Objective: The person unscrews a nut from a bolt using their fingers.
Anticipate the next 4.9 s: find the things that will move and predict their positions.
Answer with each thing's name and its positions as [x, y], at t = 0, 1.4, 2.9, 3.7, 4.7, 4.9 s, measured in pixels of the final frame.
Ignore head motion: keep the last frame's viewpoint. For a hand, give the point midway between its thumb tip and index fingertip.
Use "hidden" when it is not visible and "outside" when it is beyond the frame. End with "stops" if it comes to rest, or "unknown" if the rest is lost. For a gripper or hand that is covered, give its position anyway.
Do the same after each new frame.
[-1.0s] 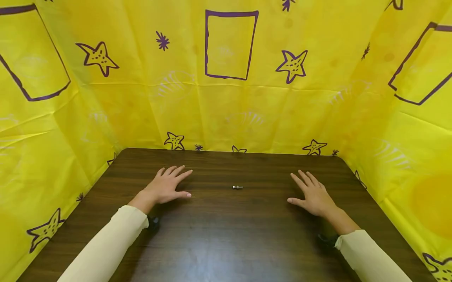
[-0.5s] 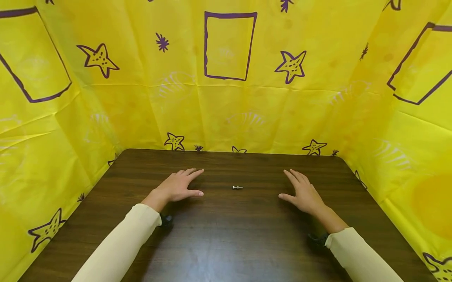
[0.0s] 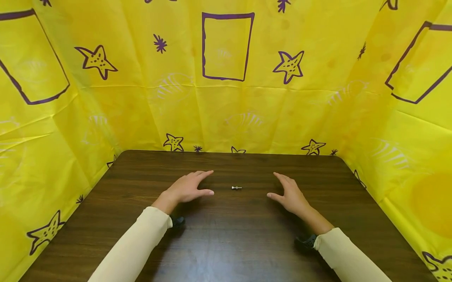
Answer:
left hand: [210, 183] [232, 187] [232, 191] [233, 184] stops
right hand: [269, 185] [240, 186] [236, 190] [238, 185] stops

